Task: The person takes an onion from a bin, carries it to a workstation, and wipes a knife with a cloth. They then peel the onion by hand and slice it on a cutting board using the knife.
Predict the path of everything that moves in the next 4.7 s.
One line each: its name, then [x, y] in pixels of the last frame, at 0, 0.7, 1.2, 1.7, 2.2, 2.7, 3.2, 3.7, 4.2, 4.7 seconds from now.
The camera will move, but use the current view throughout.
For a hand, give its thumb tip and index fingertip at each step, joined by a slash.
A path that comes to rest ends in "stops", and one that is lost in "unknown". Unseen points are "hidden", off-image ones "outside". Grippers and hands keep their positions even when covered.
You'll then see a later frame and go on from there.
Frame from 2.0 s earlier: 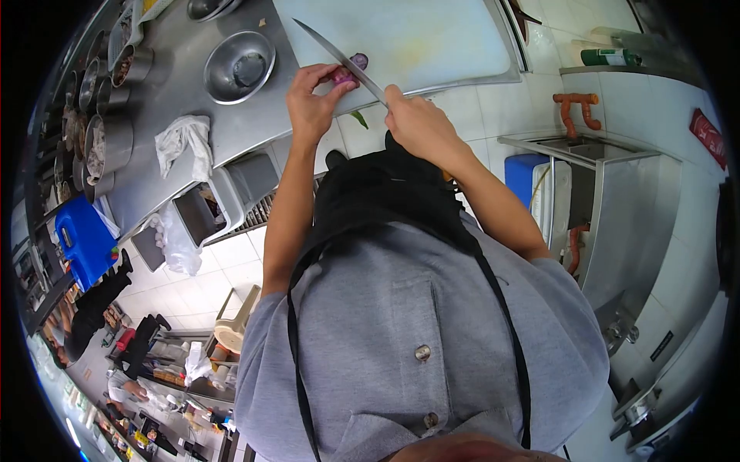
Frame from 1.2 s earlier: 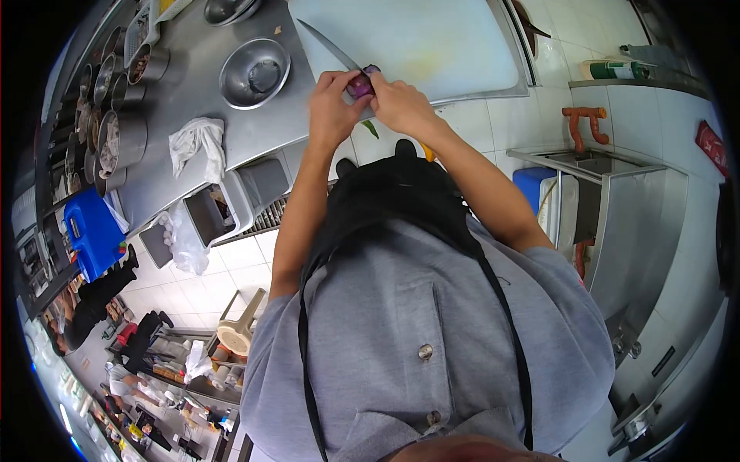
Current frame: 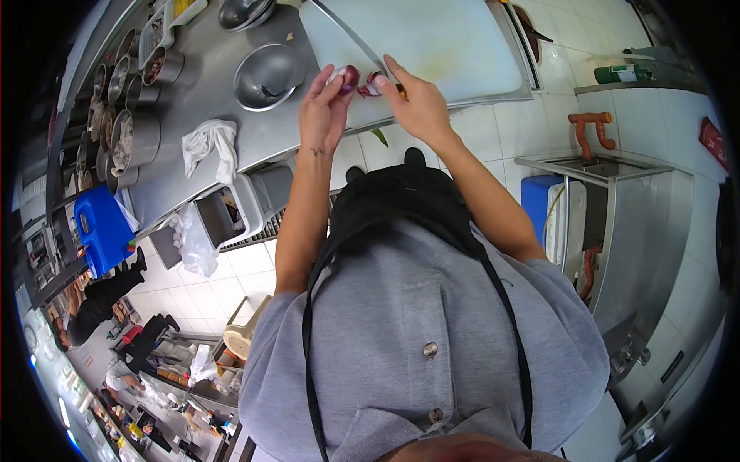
chef's knife with yellow handle: [376, 60] [334, 76] [344, 61] [335, 77] [342, 64] [366, 56] [362, 63] [343, 81] [349, 70] [366, 65]
left hand: [335, 74]/[340, 65] [329, 74]/[333, 59] [329, 75]/[329, 64] [332, 78]/[330, 67] [337, 79]/[331, 69] [320, 84]/[336, 72] [334, 88]/[338, 75] [348, 90]/[341, 75] [347, 90]/[340, 74] [333, 96]/[339, 72]
right hand: [380, 80]/[388, 62] [353, 99]/[361, 62] [363, 86]/[365, 60] [352, 96]/[358, 62] [361, 86]/[359, 63] [378, 66]/[374, 54] [376, 76]/[382, 52] [363, 96]/[361, 75] [370, 85]/[365, 71] [380, 76]/[373, 72]

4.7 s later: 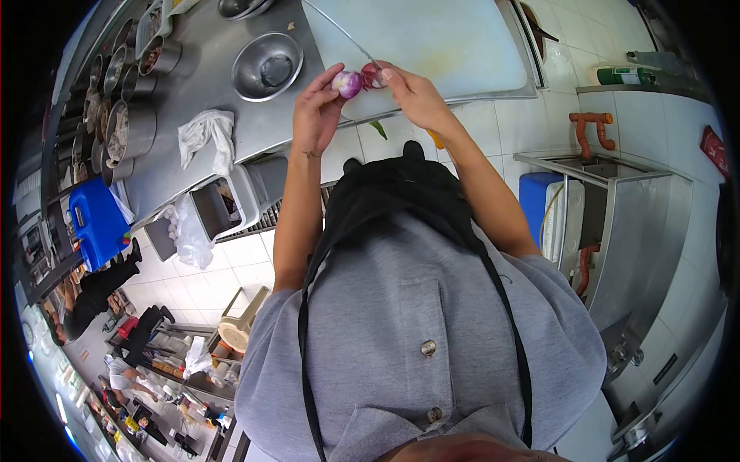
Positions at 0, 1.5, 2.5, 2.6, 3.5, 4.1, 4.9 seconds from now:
chef's knife with yellow handle: [370, 57] [344, 66] [342, 74] [340, 74] [340, 85] stops
left hand: [335, 88]/[341, 63] [331, 69]/[345, 54] [337, 80]/[342, 56] [336, 79]/[342, 55] [338, 89]/[338, 60] stops
right hand: [385, 68]/[377, 64] [364, 85]/[361, 60] [369, 93]/[361, 64] [368, 93]/[360, 64] [369, 103]/[363, 72] stops

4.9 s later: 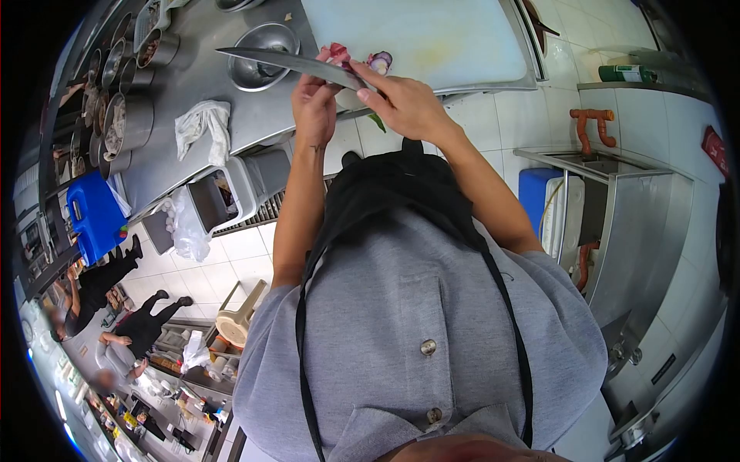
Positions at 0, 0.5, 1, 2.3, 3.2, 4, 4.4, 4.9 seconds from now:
chef's knife with yellow handle: [334, 74] [345, 56] [331, 72] [332, 69] [331, 77] [332, 80] [347, 54] [328, 77]
left hand: [336, 77]/[327, 48] [335, 86]/[326, 53] [320, 78]/[332, 48] [330, 85]/[338, 57] [329, 90]/[333, 56] [338, 85]/[331, 53] [332, 93]/[329, 53] [323, 89]/[330, 51]
right hand: [361, 92]/[356, 64] [371, 76]/[365, 57] [359, 89]/[353, 57] [362, 85]/[353, 61] [357, 94]/[353, 68] [361, 95]/[354, 69] [374, 75]/[370, 58] [356, 96]/[353, 65]

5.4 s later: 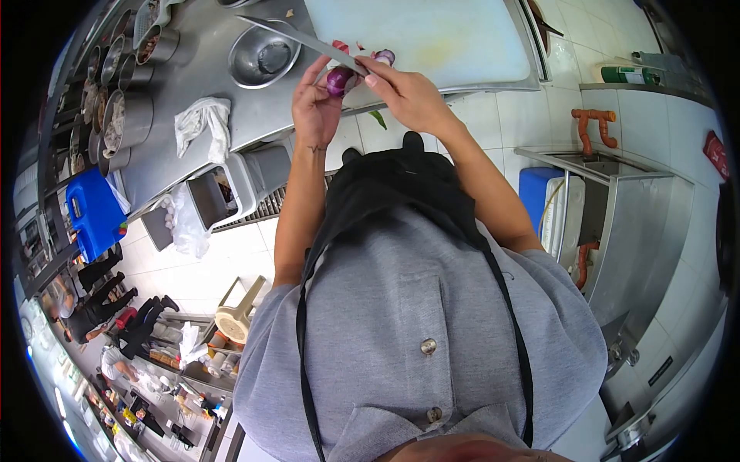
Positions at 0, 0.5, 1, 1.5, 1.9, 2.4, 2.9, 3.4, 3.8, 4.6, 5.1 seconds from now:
chef's knife with yellow handle: [342, 58] [330, 76] [327, 83] [344, 60] [330, 83] [330, 88] [347, 65] [334, 90] [341, 79] [337, 68] [343, 61]
red onion: [340, 80] [338, 86] [336, 90] [341, 86] [339, 92] [339, 95] [347, 93] [346, 97] [348, 96] [339, 83] [341, 81]
left hand: [324, 89]/[328, 50] [326, 89]/[332, 48] [323, 89]/[330, 52] [326, 94]/[330, 54] [329, 91]/[331, 51] [333, 93]/[332, 51] [334, 100]/[334, 56] [338, 98]/[336, 53] [335, 104]/[333, 53] [327, 91]/[328, 62] [326, 92]/[329, 61]
right hand: [369, 78]/[362, 59] [362, 92]/[356, 63] [362, 98]/[353, 68] [372, 80]/[366, 62] [365, 96]/[354, 68] [366, 100]/[353, 73] [377, 82]/[367, 66] [370, 103]/[358, 75] [373, 93]/[360, 76] [364, 86]/[359, 67] [370, 77]/[360, 62]

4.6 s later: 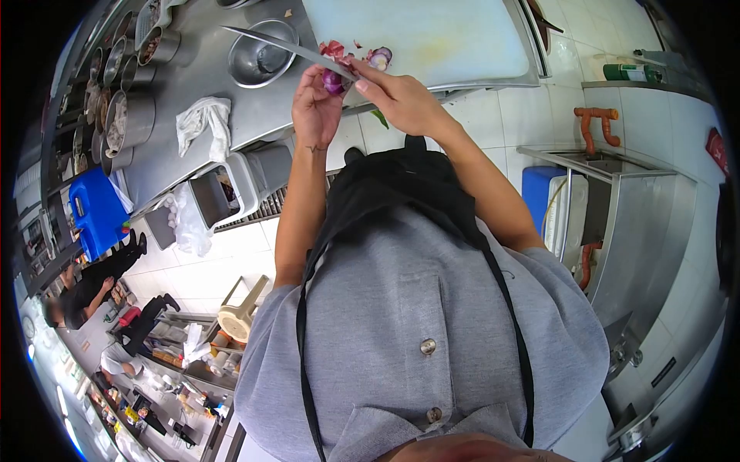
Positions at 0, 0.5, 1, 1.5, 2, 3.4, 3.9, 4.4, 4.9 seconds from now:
chef's knife with yellow handle: [333, 66] [338, 59] [340, 54] [335, 56] [329, 60] [390, 58] [424, 60] [419, 59] [409, 61]
red onion: [335, 81] [337, 78] [336, 78] [329, 68] [328, 70] [325, 32] [347, 10] stops
left hand: [324, 89]/[325, 60] [323, 89]/[326, 59] [325, 89]/[326, 57] [334, 67]/[325, 50] [340, 70]/[330, 54] [320, 30]/[318, 27] [348, 21]/[335, 10] [391, 52]/[393, 44] [380, 42]/[378, 41]
right hand: [359, 83]/[355, 64] [365, 74]/[356, 59] [364, 70]/[355, 56] [360, 75]/[357, 54] [353, 78]/[351, 54] [398, 58]/[393, 48] [439, 51]/[416, 62] [441, 50]/[405, 58] [419, 59]/[406, 74]

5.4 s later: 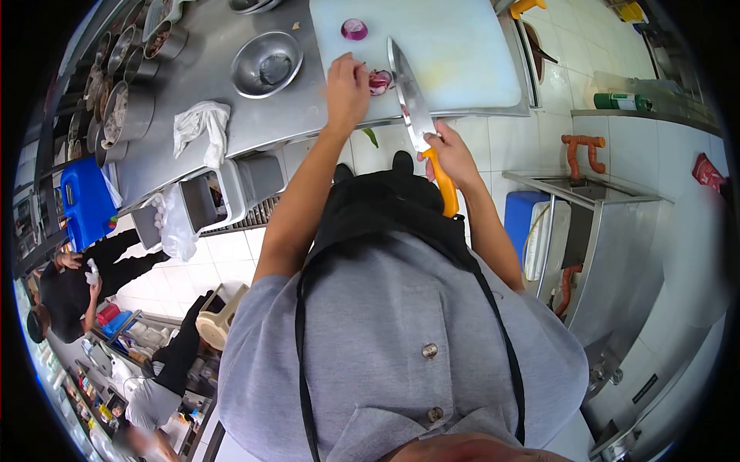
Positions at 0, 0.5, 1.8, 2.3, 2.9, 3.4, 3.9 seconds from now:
chef's knife with yellow handle: [419, 120] [371, 131] [170, 206] [179, 199] [272, 125] [404, 63] [414, 57]
left hand: [364, 67]/[359, 62] [337, 78]/[332, 72] [171, 204]/[160, 210] [174, 200]/[179, 197] [195, 155]/[180, 155] [333, 47]/[321, 32] [358, 32]/[344, 22]
right hand: [426, 132]/[422, 131] [380, 144]/[381, 148] [176, 207]/[179, 206] [183, 202]/[185, 199] [282, 148]/[284, 140] [429, 82]/[430, 73] [444, 75]/[442, 67]

